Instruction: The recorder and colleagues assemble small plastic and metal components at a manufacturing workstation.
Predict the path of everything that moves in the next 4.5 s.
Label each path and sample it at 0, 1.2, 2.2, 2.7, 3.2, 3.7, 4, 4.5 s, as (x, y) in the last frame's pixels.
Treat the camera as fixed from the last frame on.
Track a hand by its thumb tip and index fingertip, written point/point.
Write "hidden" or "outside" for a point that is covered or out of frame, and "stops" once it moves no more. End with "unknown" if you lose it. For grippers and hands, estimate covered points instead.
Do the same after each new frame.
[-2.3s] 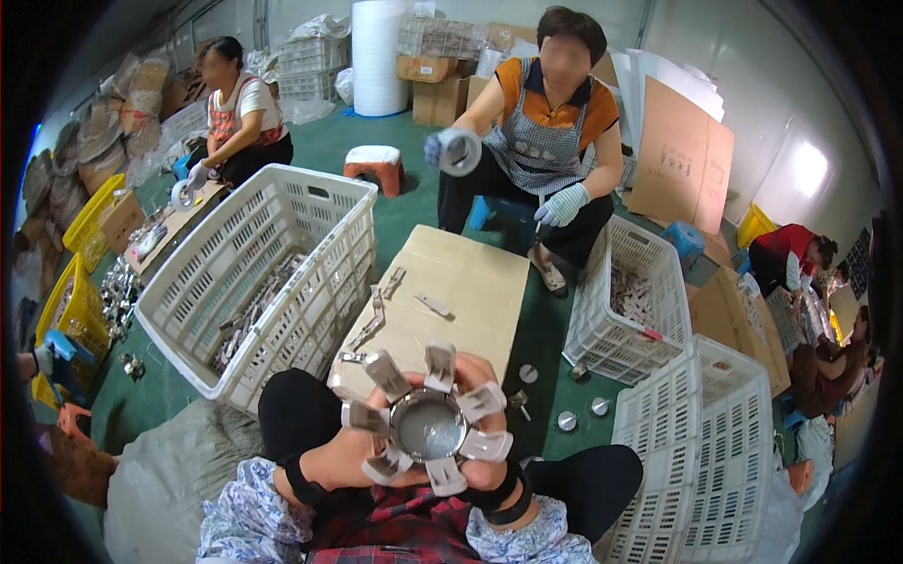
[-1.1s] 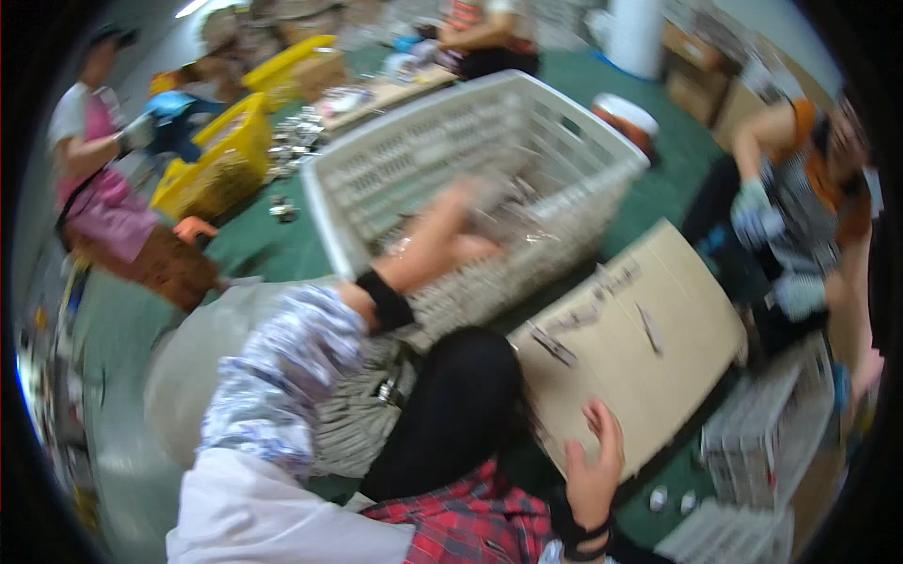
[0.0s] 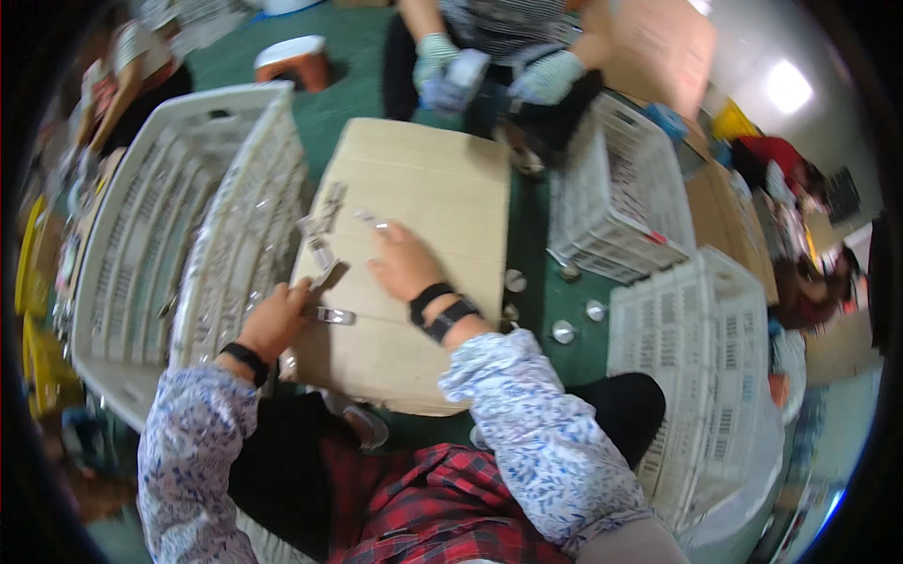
handful of gray plastic clips: hidden hidden hidden hidden (639, 216) (560, 187) (412, 231) (368, 225)
left hand: (301, 321)/(304, 278) (311, 300)/(301, 294) (237, 326)/(231, 315) (310, 296)/(288, 291) (322, 279)/(303, 276) (326, 253)/(300, 233) (352, 228)/(340, 212) (337, 200)/(341, 188)
right hand: (371, 262)/(377, 231) (623, 242)/(629, 228) (580, 248)/(600, 229) (590, 234)/(590, 228) (638, 227)/(649, 216) (557, 179)/(546, 190) (413, 221)/(424, 201) (367, 244)/(382, 194)

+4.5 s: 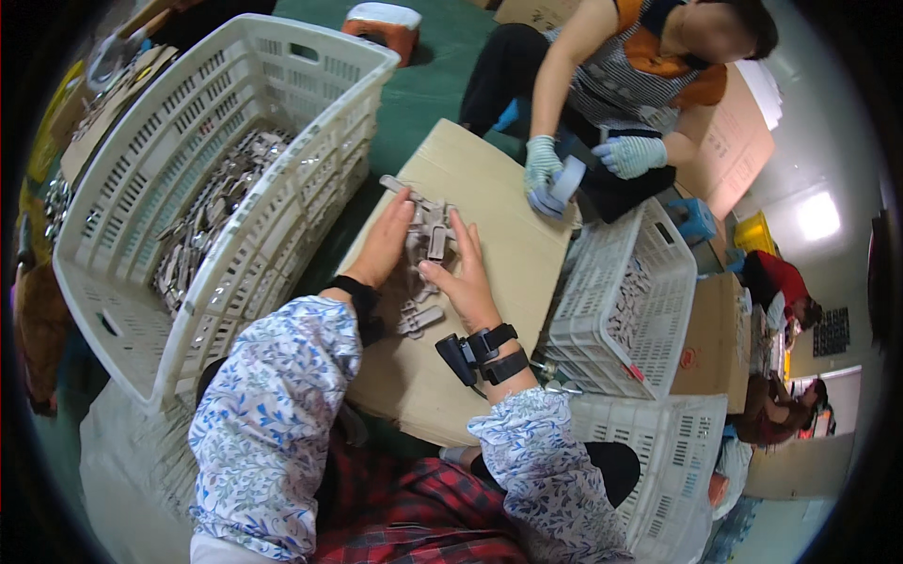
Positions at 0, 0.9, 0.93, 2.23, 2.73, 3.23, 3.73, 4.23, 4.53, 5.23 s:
handful of gray plastic clips: (429, 243) (413, 255) stops
roll of clear tape: (566, 180) (565, 196) (560, 193) (593, 476) (651, 400) (706, 313) (714, 250) (688, 205) (672, 193) (660, 184)
left hand: (406, 205)/(408, 189) (394, 319)/(403, 306) (388, 315)/(396, 305) (436, 451)/(456, 447) (442, 453)/(463, 449) (440, 456)/(458, 452) (438, 460)/(456, 455) (441, 449)/(455, 443) (540, 379)/(557, 358) (589, 299)/(580, 292)
right hand: (424, 263)/(454, 216) (541, 221)/(540, 231) (537, 222)/(536, 233) (699, 406)/(691, 412) (817, 319)/(807, 323) (804, 297)/(795, 302) (644, 393)/(656, 394) (632, 352)/(634, 348) (615, 344)/(619, 340) (572, 382)/(578, 375)

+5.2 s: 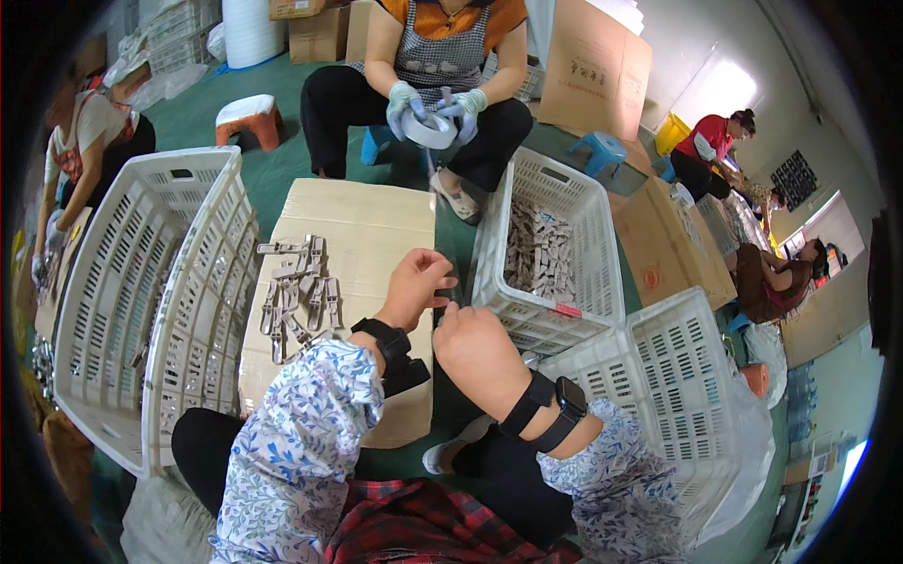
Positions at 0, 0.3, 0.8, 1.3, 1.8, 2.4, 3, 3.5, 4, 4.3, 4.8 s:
roll of clear tape: (427, 128) (441, 128) (454, 145) hidden hidden hidden hidden hidden hidden hidden hidden
gray plastic clip: (313, 344) (313, 344) (313, 344) (313, 344) (313, 344) (313, 344) (318, 344) (442, 407) (424, 404) stops
left hand: (449, 261)/(443, 259) (426, 248)/(444, 257) (408, 369)/(397, 348) (400, 463)/(419, 439) (407, 455)/(423, 426) (414, 463)/(426, 438) stops
right hand: (460, 340)/(464, 332) (451, 323)/(445, 329) (412, 416)/(412, 425) (423, 425)/(420, 432) (424, 430)/(417, 429) (383, 390)/(380, 378) (331, 346)/(331, 336) (453, 414)/(449, 401) (438, 411)/(432, 398) stops

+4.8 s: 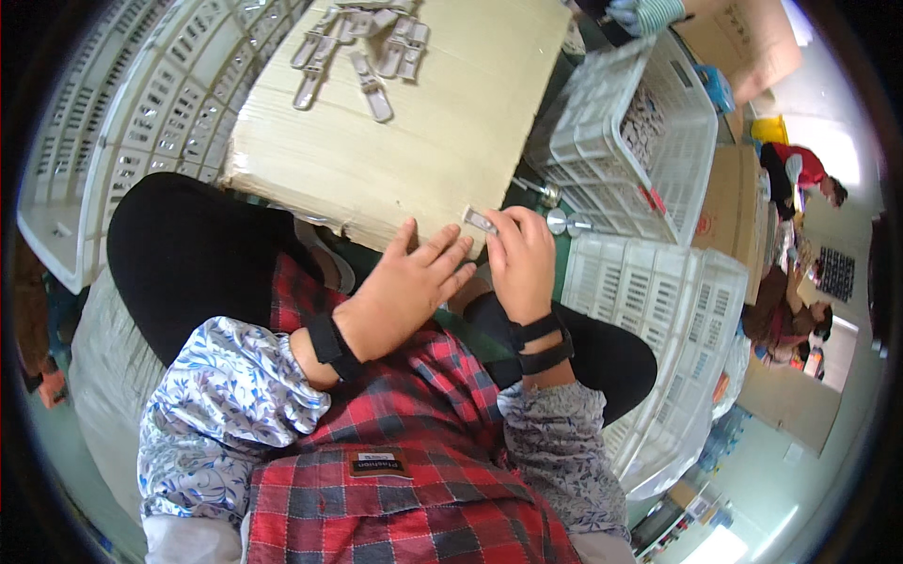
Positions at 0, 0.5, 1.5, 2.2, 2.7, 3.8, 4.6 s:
gray plastic clip: (371, 87) (366, 59) (499, 195) stops
gray plastic clip: (413, 52) (413, 52) (413, 52) (413, 52) (413, 52) (508, 171) (504, 171)
right hand: (492, 238)/(492, 211) (374, 95)/(375, 81) (502, 202)/(504, 187) (500, 205)/(501, 191) (457, 85)/(437, 65) (507, 178)/(510, 165) (504, 179)/(505, 166)

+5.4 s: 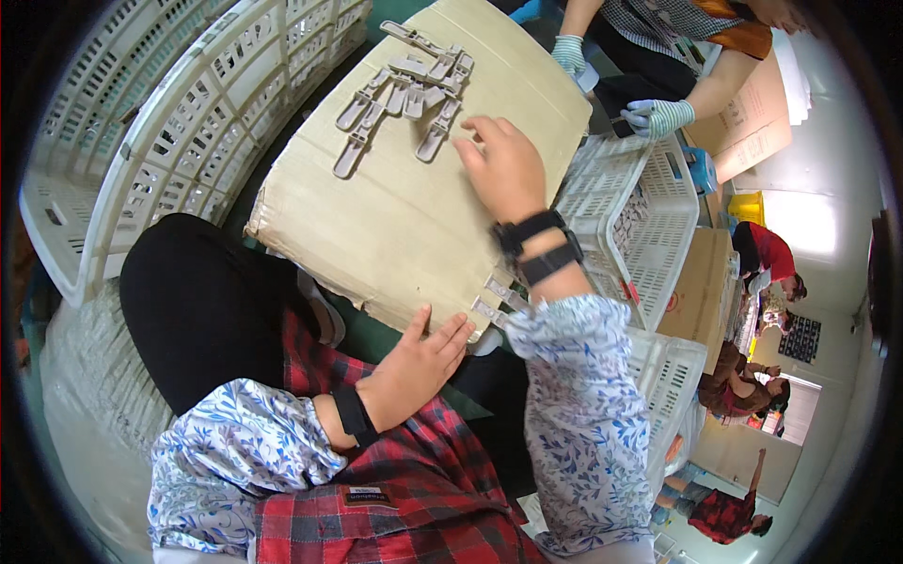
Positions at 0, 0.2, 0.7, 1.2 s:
gray plastic clip: (437, 131) (447, 121) (475, 186) (525, 244)
right hand: (457, 149)/(467, 135) (440, 128)/(454, 127) (475, 197)/(482, 186) (524, 247)/(526, 236)

